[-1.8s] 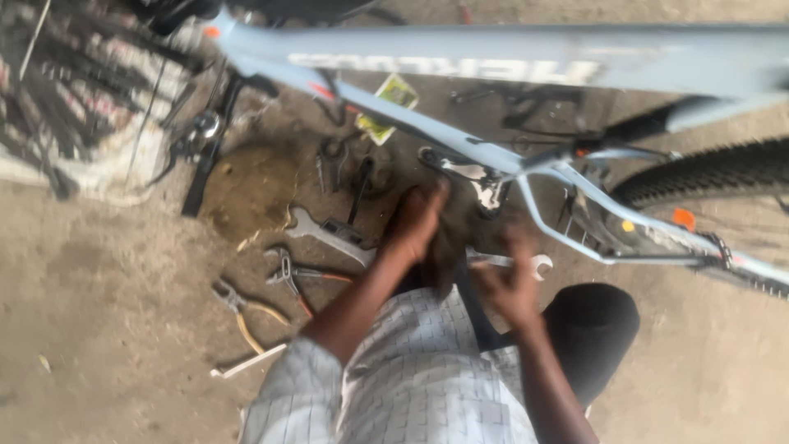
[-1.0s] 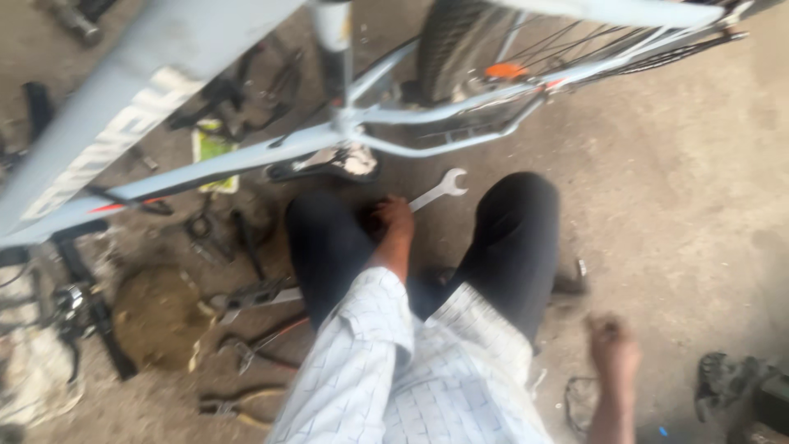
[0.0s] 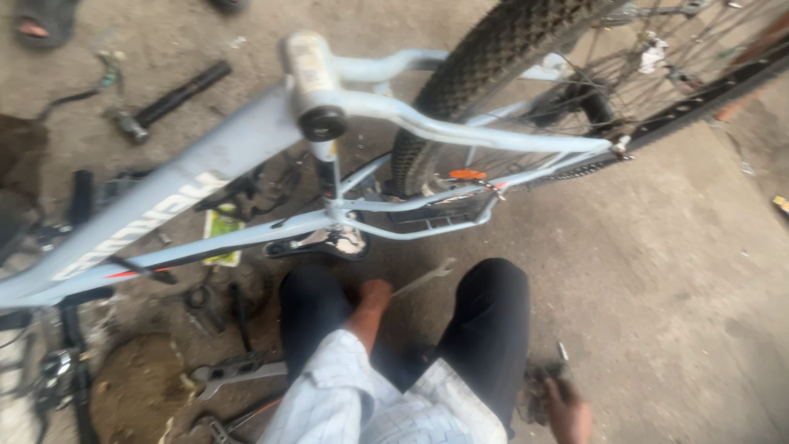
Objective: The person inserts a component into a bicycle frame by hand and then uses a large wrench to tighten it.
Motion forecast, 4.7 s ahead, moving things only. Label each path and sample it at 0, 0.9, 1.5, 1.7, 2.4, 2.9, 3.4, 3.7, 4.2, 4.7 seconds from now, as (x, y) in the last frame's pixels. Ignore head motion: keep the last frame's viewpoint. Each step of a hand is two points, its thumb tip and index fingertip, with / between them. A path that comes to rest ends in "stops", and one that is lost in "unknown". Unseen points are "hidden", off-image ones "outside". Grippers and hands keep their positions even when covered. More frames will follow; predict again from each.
large flat steel wrench: (397, 292) (500, 213) (410, 136) (411, 137) outside (338, 167) (463, 203) (538, 147) outside outside
black bottom bracket cup: (323, 123) (323, 123) (328, 103) (328, 106) (311, 107) (351, 99) (328, 98) (328, 98) (328, 98) (335, 99)
left hand: (389, 288)/(387, 290) (391, 218)/(371, 173) (325, 132)/(329, 132) (324, 131)/(331, 128) (359, 126)/(363, 110) (331, 370)/(337, 350) (339, 164)/(349, 145) (316, 168)/(316, 154) (374, 125)/(375, 108) (368, 116)/(375, 102)
right hand: (554, 366)/(564, 363) (470, 221)/(460, 216) (487, 144)/(463, 136) (489, 137)/(466, 128) outside (338, 242)/(325, 211) (472, 215)/(463, 182) (504, 168)/(504, 156) outside outside

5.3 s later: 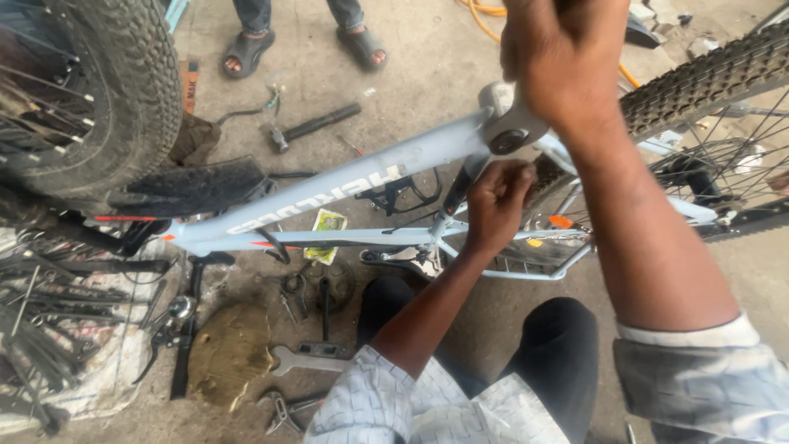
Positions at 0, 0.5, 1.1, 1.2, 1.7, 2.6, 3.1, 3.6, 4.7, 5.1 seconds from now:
large flat steel wrench: (530, 74) (580, 73) (583, 70) (559, 76) (405, 129) (414, 161) (392, 153) (401, 99) (516, 10) (543, 36)
left hand: (525, 170)/(529, 167) (524, 155)/(530, 152) (532, 158)/(536, 153) (538, 166)/(538, 157) (537, 204)/(530, 186) (328, 171)/(311, 161) (327, 137)/(310, 139) (257, 97)/(256, 72) (508, 160)/(476, 104) (508, 158)/(476, 102)
right hand: outside/(532, 11) outside/(632, 3) outside outside (342, 162)/(367, 145) (374, 201)/(349, 156) (426, 250)/(416, 240) (359, 93)/(376, 99) outside/(517, 18) outside

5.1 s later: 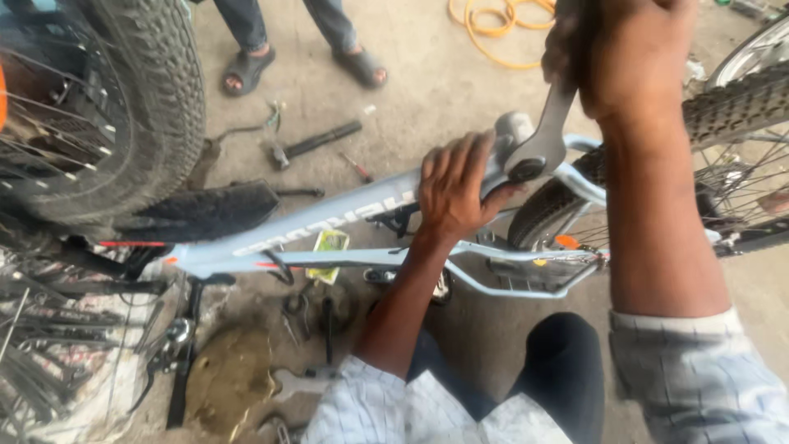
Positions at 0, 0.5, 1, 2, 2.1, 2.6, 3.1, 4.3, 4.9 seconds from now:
large flat steel wrench: (565, 80) (627, 124) (644, 168) (673, 245) (672, 243) (653, 168) (641, 123) (483, 231) (554, 228)
black bottom bracket cup: (525, 169) (528, 174) (529, 174) (529, 174) (529, 174) (529, 174) (524, 175) (514, 187) (513, 183)
left hand: (520, 188)/(488, 133) (523, 188)/(490, 139) (526, 182)/(487, 138) (530, 187)/(520, 167) (528, 187)/(527, 167) (530, 202)/(511, 126) (527, 191)/(503, 123) (475, 315)/(471, 296) (508, 193)/(520, 175)
right hand: outside/(593, 18) (767, 49)/(719, 88) (785, 51)/(735, 96) (787, 230)/(744, 216) (782, 220)/(736, 210) outside/(756, 155) (786, 71)/(735, 80) (477, 270)/(489, 269) (553, 263)/(524, 266)

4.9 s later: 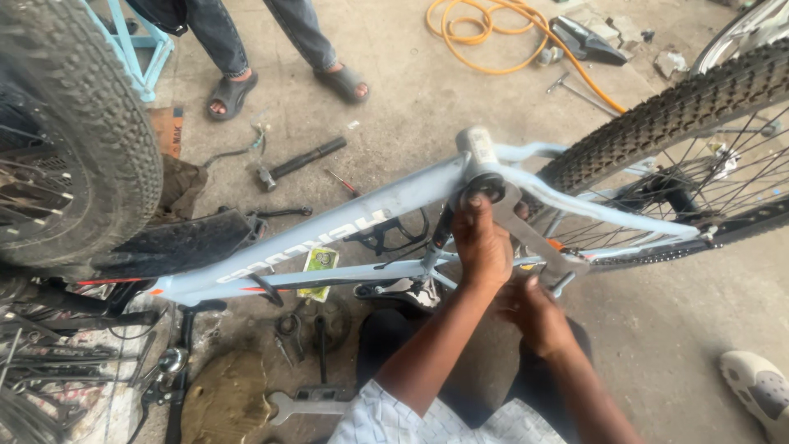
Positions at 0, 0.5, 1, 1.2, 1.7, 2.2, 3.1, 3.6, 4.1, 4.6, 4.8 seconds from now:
large flat steel wrench: (524, 232) (521, 234) (612, 157) (369, 178) (630, 168) (634, 156) (628, 160) (366, 214) (610, 233) (593, 211) (599, 203)
left hand: (475, 201)/(488, 181) (476, 199)/(485, 181) (487, 203)/(512, 192) (514, 247)/(517, 241) (488, 258)/(485, 240) (491, 204)/(496, 194) (488, 202)/(494, 195) (526, 339)/(527, 328) (465, 346)/(464, 342) (491, 210)/(508, 201) (492, 200)/(513, 192)
right hand: (535, 264)/(508, 269) (572, 263)/(534, 258) (771, 128)/(735, 112) (341, 181)/(330, 176) (740, 119)/(724, 115) outside/(765, 116) outside/(752, 120) (324, 263)/(279, 246) (627, 221)/(608, 218) (685, 210)/(678, 196) (678, 222)/(665, 206)

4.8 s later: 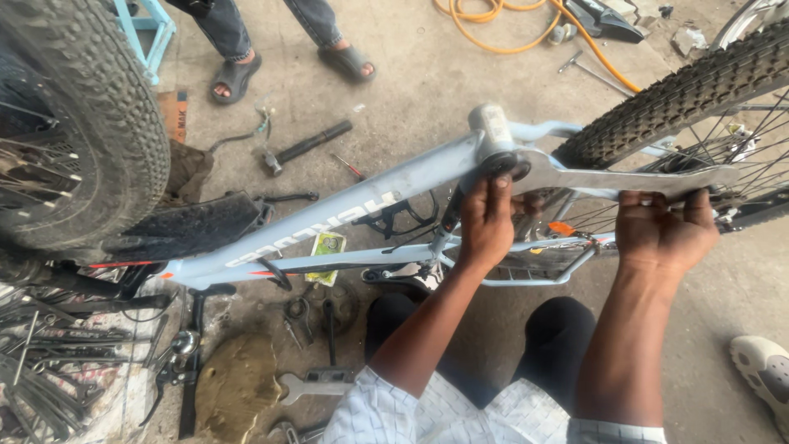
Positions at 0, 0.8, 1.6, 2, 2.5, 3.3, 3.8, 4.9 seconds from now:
large flat steel wrench: (616, 181) (656, 119) (639, 187) (687, 191) (682, 173) (637, 81) (561, 63) (477, 212)
left hand: (504, 178)/(526, 170) (505, 178)/(528, 172) (505, 249)/(503, 231) (493, 182)/(466, 159) (470, 192)/(475, 158) (504, 181)/(490, 178) (520, 171)/(516, 169) (509, 282)/(511, 282)
right hand: (698, 201)/(685, 185) (766, 62)/(722, 54) (712, 181)/(718, 143) outside (770, 139)/(779, 99) (775, 16)/outside outside (483, 219)/(497, 215)

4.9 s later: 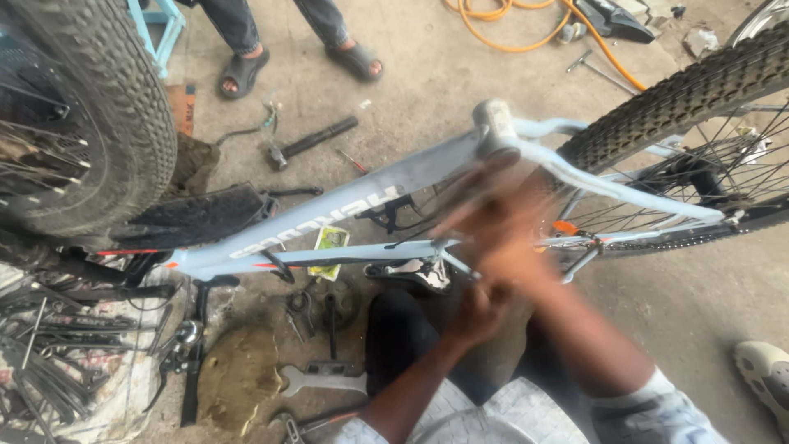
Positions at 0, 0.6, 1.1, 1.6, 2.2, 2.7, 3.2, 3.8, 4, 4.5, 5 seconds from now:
large flat steel wrench: (481, 210) (642, 69) (623, 74) (461, 228) (661, 94) (620, 75) (447, 219) (644, 83) (625, 85) (436, 223) (650, 110)
left hand: (511, 281)/(513, 281) (511, 173)/(517, 168) (517, 177)/(524, 172) (544, 284)/(545, 289) (517, 204)/(520, 191) (517, 174)/(524, 165) (551, 237)/(550, 236) (521, 170)/(528, 162) (518, 172)/(526, 163) (540, 221)/(542, 222) (522, 180)/(528, 167)
right hand: (486, 217)/(501, 213) outside (767, 5)/(733, 6) (424, 280)/(431, 275) outside/(751, 58) outside/(724, 7) (393, 270)/(395, 267) outside/(776, 6) outside/(746, 1) (370, 267)/(363, 257) outside/(784, 70)

